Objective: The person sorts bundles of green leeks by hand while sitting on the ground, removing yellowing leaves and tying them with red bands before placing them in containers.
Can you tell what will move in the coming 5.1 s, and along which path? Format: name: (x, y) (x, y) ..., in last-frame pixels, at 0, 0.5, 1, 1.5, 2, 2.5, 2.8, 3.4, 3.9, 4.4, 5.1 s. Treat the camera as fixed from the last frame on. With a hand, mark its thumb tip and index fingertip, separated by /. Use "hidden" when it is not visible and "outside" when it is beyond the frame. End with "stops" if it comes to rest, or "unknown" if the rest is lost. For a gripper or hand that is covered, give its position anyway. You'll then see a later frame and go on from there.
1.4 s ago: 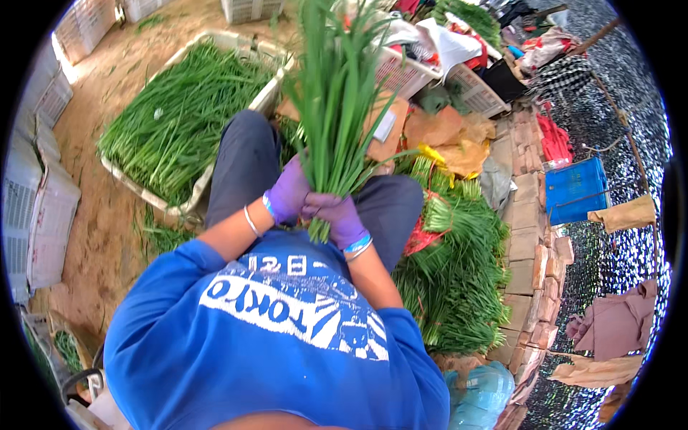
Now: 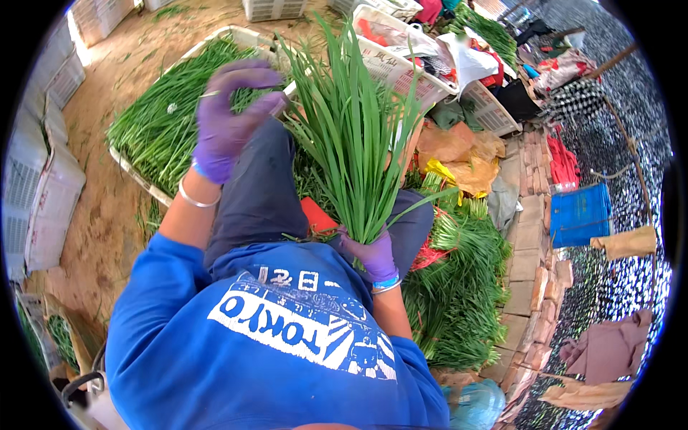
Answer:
bunch of green leeks: (357, 145) (341, 147) (336, 145) (331, 170) (334, 167) (331, 162) (333, 173) (329, 173) (320, 176) (325, 175) (386, 154)
left hand: (274, 100)/(269, 80) (281, 92)/(281, 87) (251, 47)/(251, 12) (335, 99)/(354, 88) (336, 106)/(369, 77) (187, 66)/(195, 72) (318, 118)/(347, 91) (289, 113)/(290, 84) (291, 143)/(301, 132) (258, 82)/(274, 75) (361, 195)/(389, 169)
right hand: (343, 236)/(354, 218) (337, 235)/(352, 210) (358, 227)/(378, 198) (356, 230)/(373, 198) (357, 233)/(375, 201) (360, 240)/(377, 207) (362, 240)/(376, 208) (364, 247)/(380, 219) (357, 244)/(373, 216) (355, 241)/(376, 214) (372, 245)/(388, 225)

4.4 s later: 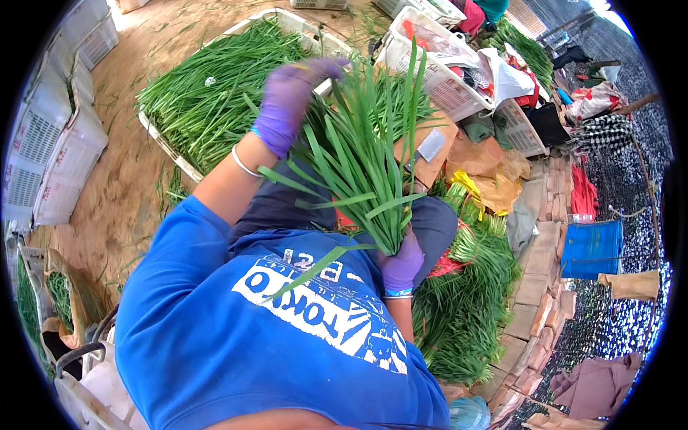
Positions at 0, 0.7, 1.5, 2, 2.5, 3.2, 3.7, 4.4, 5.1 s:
bunch of green leeks: (363, 172) (425, 162) (421, 169) (415, 181) (395, 180) (535, 259) (509, 179) (401, 112) (395, 120)
left hand: (319, 70)/(335, 66) (403, 198)/(429, 178) (312, 75)/(295, 21) (366, 166)/(403, 133) (311, 103)/(329, 97) (311, 61)/(378, 75) (358, 103)/(343, 100) (393, 152)/(374, 114) (233, 120)/(211, 87)
right hand: (381, 241)/(406, 219) (397, 248)/(414, 231) (412, 251)/(436, 235) (411, 256)/(439, 237) (419, 248)/(435, 234) (506, 253)/(506, 254) (483, 173)/(479, 177) (366, 156)/(377, 151) (361, 185)/(374, 168)

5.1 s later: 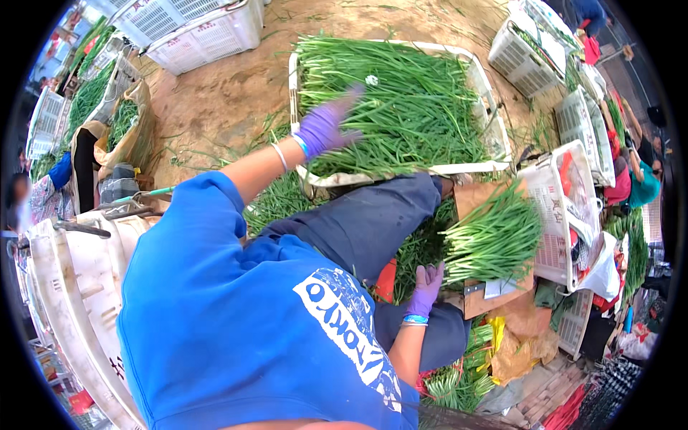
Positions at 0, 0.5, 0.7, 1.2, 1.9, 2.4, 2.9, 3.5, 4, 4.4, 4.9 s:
bunch of green leeks: hidden (368, 85) (368, 85) (372, 92) (368, 79) (391, 117) (377, 71) (359, 130) (335, 110) (315, 90) (354, 85)
left hand: (363, 135)/(364, 90) (329, 95)/(334, 64) (326, 103)/(329, 66) (322, 104)/(327, 71) (327, 96)/(324, 85) (345, 137)/(346, 95) (336, 83)/(340, 87) (337, 177)/(345, 183) (306, 163)/(325, 164) (311, 159)/(336, 154) (356, 177)/(369, 168)
right hand: (422, 269)/(444, 263) (654, 226)/(650, 209) (570, 217)/(563, 209) (381, 212)/(367, 204) (385, 221)/(371, 213) (397, 176)/(408, 176) (403, 150)/(390, 148) (338, 188)/(345, 186) (382, 196)/(374, 186) (422, 160)/(434, 165) (355, 167)/(359, 150)

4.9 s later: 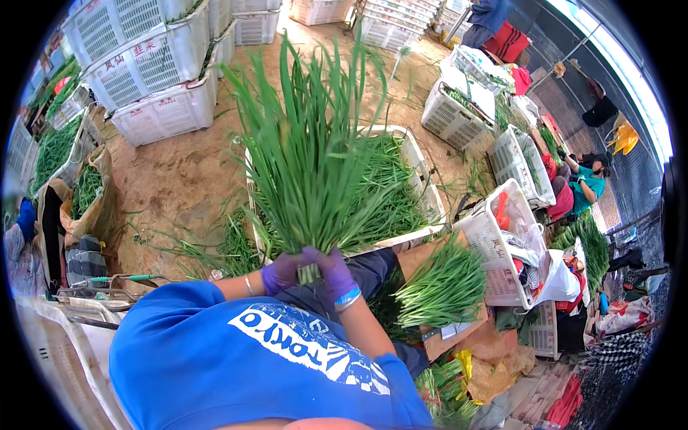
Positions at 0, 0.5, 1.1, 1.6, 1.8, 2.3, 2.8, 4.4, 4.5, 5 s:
bunch of green leeks: (308, 177) (293, 209) (293, 274) (305, 287) (304, 280) (394, 293) (447, 293) (439, 288) (440, 295) (429, 361)
single leek stalk: hidden hidden hidden hidden hidden (221, 129) (334, 104) hidden hidden hidden
left hand: (315, 259)/(325, 250) (298, 245)/(308, 231) (221, 157)/(256, 159) (284, 239)/(295, 233) (246, 194)/(253, 190) (198, 189)/(202, 187) (337, 115)/(345, 108) (394, 329)/(409, 319) (386, 335)/(407, 324) (375, 377)/(391, 370)
right hand: (314, 253)/(315, 235) (316, 294)/(317, 268) (354, 332)/(359, 298) (355, 335)/(364, 302) (352, 345)/(359, 314) (384, 371)/(380, 351) (405, 370)/(401, 347) (357, 335)/(378, 323) (360, 342)/(377, 324) (433, 361)/(440, 346)

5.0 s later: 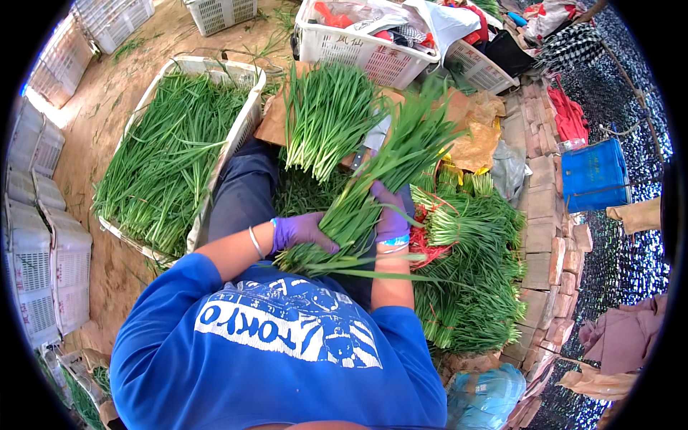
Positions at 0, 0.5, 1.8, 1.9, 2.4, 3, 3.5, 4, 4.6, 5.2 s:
bunch of green leeks: (371, 188) (437, 79) (412, 166) (408, 165) (493, 137) (375, 167) (394, 96) (390, 102) (452, 110) (407, 207)
left hand: (339, 252)/(353, 229) (423, 107)/(428, 83) (351, 230)/(360, 198) (334, 235)/(339, 220) (261, 235)/(279, 209) (327, 186)/(358, 201) (250, 160)/(312, 170) (326, 119)/(373, 110) (246, 162)/(256, 141) (336, 220)/(341, 226)
right hand: (372, 184)/(367, 165) (409, 91)/(422, 76) (468, 61)/(459, 61) (503, 31)/(487, 39) (597, 88)/(584, 92) (462, 55)/(448, 54) (510, 37)/(497, 33) (509, 35)/(489, 14) (582, 97)/(569, 80) (492, 222)/(485, 202)

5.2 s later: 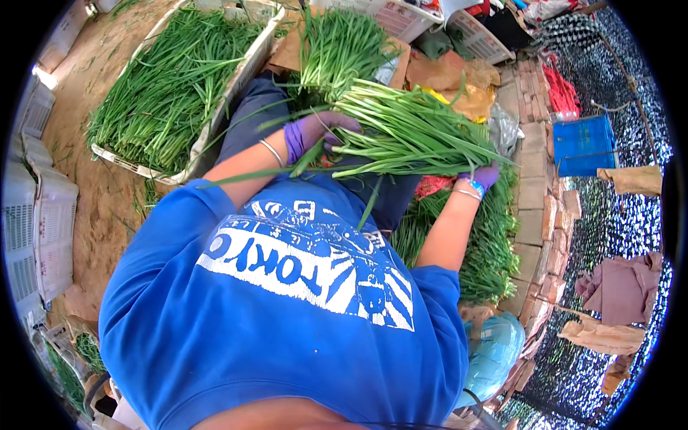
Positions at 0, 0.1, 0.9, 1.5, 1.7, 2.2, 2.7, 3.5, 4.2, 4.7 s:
bunch of green leeks: (414, 134) (412, 157) (391, 181) (391, 182) (393, 180) (392, 178) (380, 172) (387, 181) (390, 173) (397, 179)
left hand: (353, 126)/(357, 135) (352, 142)/(353, 149) (289, 101)/(303, 93) (359, 165)/(367, 137) (359, 164)/(361, 124) (347, 162)/(349, 107) (288, 125)/(312, 109) (301, 105)/(312, 104) (365, 162)/(353, 152) (306, 152)/(313, 155)
right hand: (495, 151)/(487, 134) (478, 178)/(469, 162) (456, 211)/(461, 198) (467, 215)/(476, 203) (471, 213)/(481, 200) (465, 208)/(474, 195) (448, 206)/(450, 193) (444, 216)/(442, 198) (445, 203)/(444, 187) (465, 189)/(466, 173)

